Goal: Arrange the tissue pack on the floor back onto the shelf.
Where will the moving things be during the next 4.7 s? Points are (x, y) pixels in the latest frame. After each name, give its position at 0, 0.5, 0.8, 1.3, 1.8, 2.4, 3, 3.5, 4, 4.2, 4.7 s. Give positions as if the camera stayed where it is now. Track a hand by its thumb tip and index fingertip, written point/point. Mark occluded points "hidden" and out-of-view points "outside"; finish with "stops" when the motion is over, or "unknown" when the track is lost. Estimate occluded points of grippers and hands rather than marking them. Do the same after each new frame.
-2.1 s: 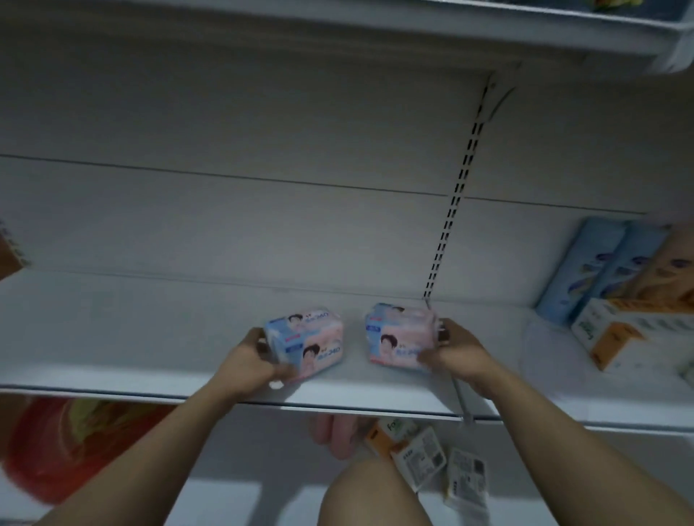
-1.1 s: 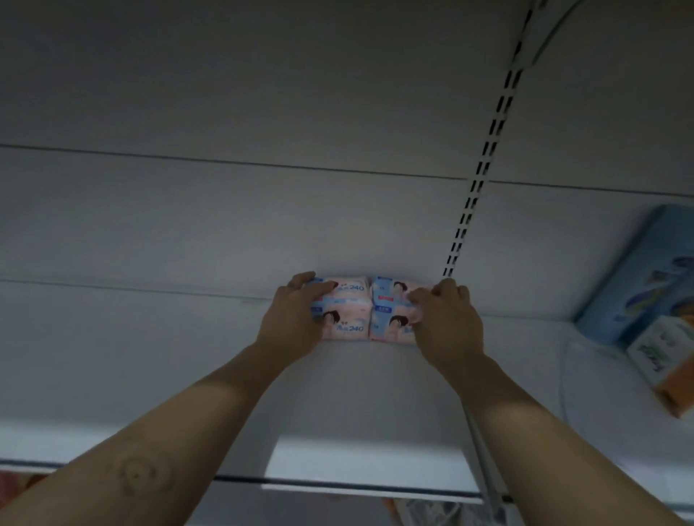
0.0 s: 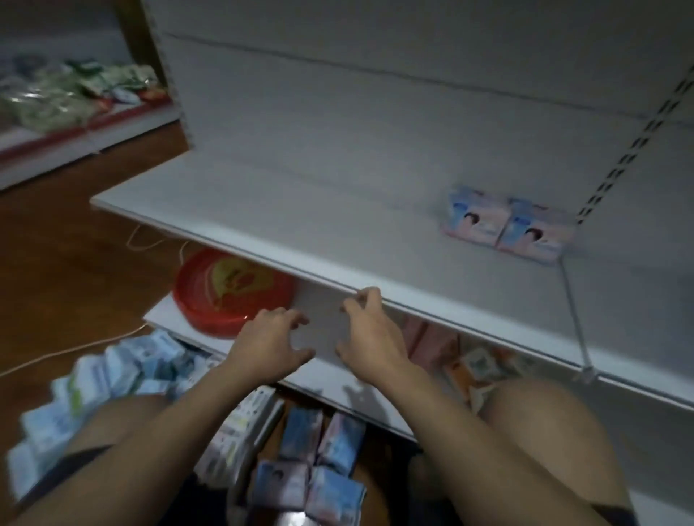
pink and blue tissue pack: (279, 484) (279, 484) (279, 484) (289, 493) (278, 432) (341, 377) (477, 310) (469, 262) (465, 244) (468, 245) (465, 240)
pink and blue tissue pack: (335, 497) (335, 497) (335, 497) (323, 499) (337, 399) (432, 330) (546, 303) (553, 282) (527, 258) (527, 258) (534, 253)
left hand: (317, 348)/(308, 318) (268, 470)/(259, 437) (264, 499)/(258, 482) (269, 499)/(265, 482) (290, 457)/(254, 443) (349, 366)/(302, 360) (516, 313)/(434, 279) (473, 273)/(450, 233) (458, 242)/(463, 211) (463, 252)/(465, 217) (457, 253)/(445, 210)
right hand: (333, 341)/(339, 310) (313, 455)/(318, 437) (316, 518)/(325, 475) (324, 523)/(338, 479) (334, 400)/(342, 408) (467, 333)/(420, 323) (550, 319)/(543, 295) (552, 295)/(566, 251) (530, 264)/(539, 234) (531, 269)/(539, 236) (524, 250)/(538, 213)

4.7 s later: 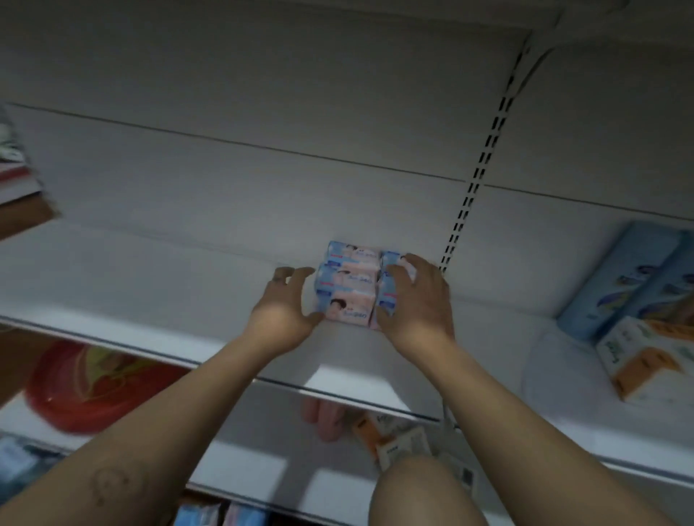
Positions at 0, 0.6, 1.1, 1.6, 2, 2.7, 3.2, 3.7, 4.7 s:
pink and blue tissue pack: (197, 515) (197, 515) outside outside outside (225, 374) (344, 342) (333, 348) (338, 350)
pink and blue tissue pack: (246, 516) (246, 516) outside outside outside (298, 368) (403, 352) (411, 359) (416, 369)
left hand: (322, 314)/(310, 269) (182, 493)/(165, 468) outside outside outside (226, 372)/(207, 377) (366, 359)/(318, 323) (304, 355)/(323, 308) (195, 459)/(190, 397)
right hand: (379, 307)/(390, 268) outside/(236, 512) outside outside outside (291, 370)/(313, 371) (394, 353)/(432, 326) (418, 376)/(400, 334) (247, 453)/(244, 392)

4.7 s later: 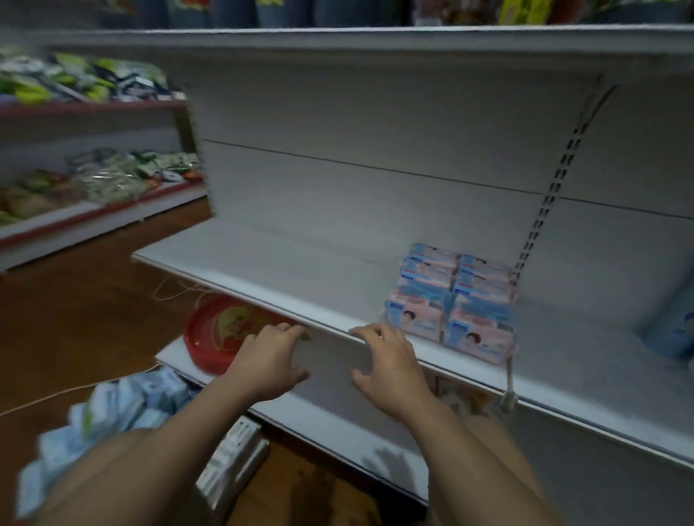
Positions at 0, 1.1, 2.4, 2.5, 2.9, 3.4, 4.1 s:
white tissue pack: (187, 491) (187, 491) (186, 490) (187, 490) (185, 508) (168, 451) (259, 258)
white tissue pack: (226, 443) (226, 443) (218, 443) (220, 445) (216, 460) (206, 396) (326, 265)
left hand: (314, 368)/(311, 330) (96, 456)/(73, 409) (179, 495)/(170, 497) (180, 491)/(175, 496) (179, 501)/(181, 509) (164, 439)/(154, 454) (255, 247)/(234, 265)
right hand: (349, 369)/(348, 330) (160, 426)/(168, 371) (220, 444)/(233, 427) (215, 444)/(235, 423) (198, 453)/(224, 449) (200, 401)/(217, 375) (320, 260)/(313, 247)

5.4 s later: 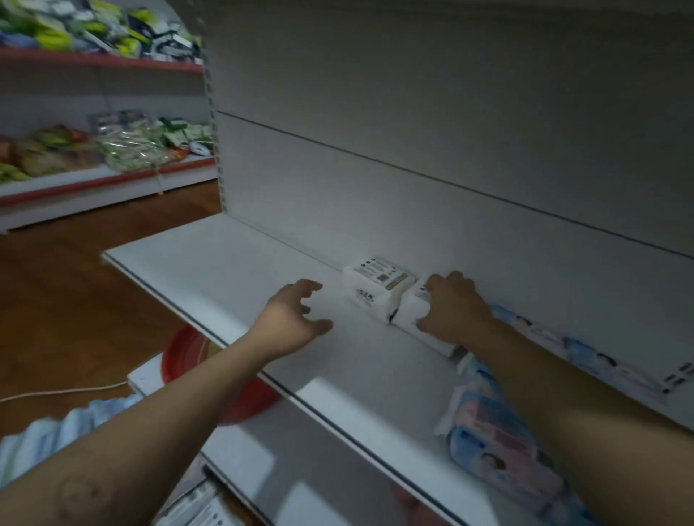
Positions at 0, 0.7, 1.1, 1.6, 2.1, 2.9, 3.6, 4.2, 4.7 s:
white tissue pack: outside outside outside outside outside outside outside (54, 509) (288, 341)
white tissue pack: hidden hidden outside outside outside outside outside (197, 447) (378, 349)
left hand: (333, 321)/(321, 282) (249, 395)/(241, 350) outside/(51, 485) outside outside outside outside (50, 486)/(54, 486) (275, 328)/(271, 329)
right hand: (412, 322)/(428, 289) (366, 336)/(378, 297) (126, 500)/(157, 425) outside outside outside outside (179, 448)/(228, 399) (369, 349)/(406, 324)

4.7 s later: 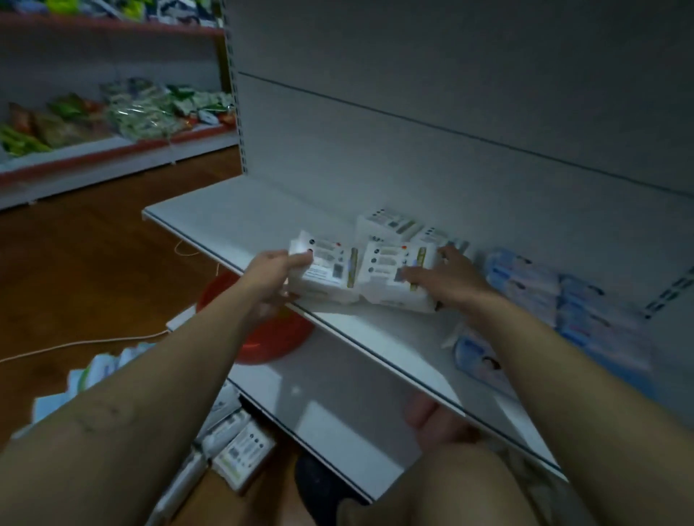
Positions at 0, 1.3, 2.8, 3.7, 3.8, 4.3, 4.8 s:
white tissue pack: (324, 268) (362, 253) stops
white tissue pack: (399, 274) (416, 274) stops
white tissue pack: outside outside (90, 487) (289, 224) (323, 199) (393, 210) (378, 210)
white tissue pack: (163, 458) (163, 458) (175, 415) (371, 221) (403, 204) (449, 223) (437, 211)
left hand: (313, 258)/(308, 261) (160, 435)/(145, 408) (108, 495)/(49, 499) (297, 244)/(261, 197) (328, 221)/(300, 169) (396, 240)/(392, 191) (362, 266)/(357, 222)
right hand: (392, 273)/(423, 257) (216, 422)/(226, 374) (150, 430)/(180, 380) (348, 234)/(388, 196) (389, 213)/(429, 180) (448, 256)/(481, 228) (404, 246)/(430, 196)

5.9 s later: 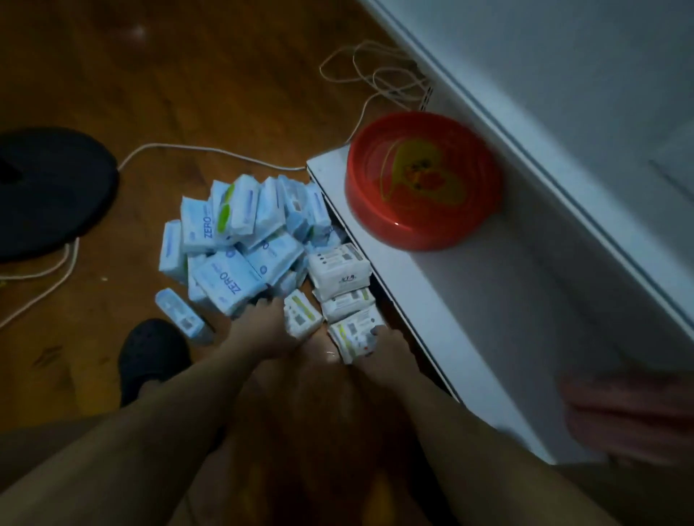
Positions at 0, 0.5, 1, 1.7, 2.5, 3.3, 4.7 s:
white tissue pack: (300, 313) (302, 311) (300, 345) (426, 73) (669, 85) outside outside
white tissue pack: (357, 333) (352, 328) (359, 338) (564, 119) outside (649, 203) (614, 65)
left hand: (300, 335)/(279, 305) (306, 339)/(292, 303) (327, 345)/(304, 310) (479, 88)/(393, 8) (585, 136)/(635, 41) (674, 66)/outside (592, 88)/(594, 4)
right hand: (346, 355)/(370, 333) (339, 347)/(372, 308) (339, 338)/(368, 305) (543, 164)/(630, 31) outside (641, 196)/outside outside

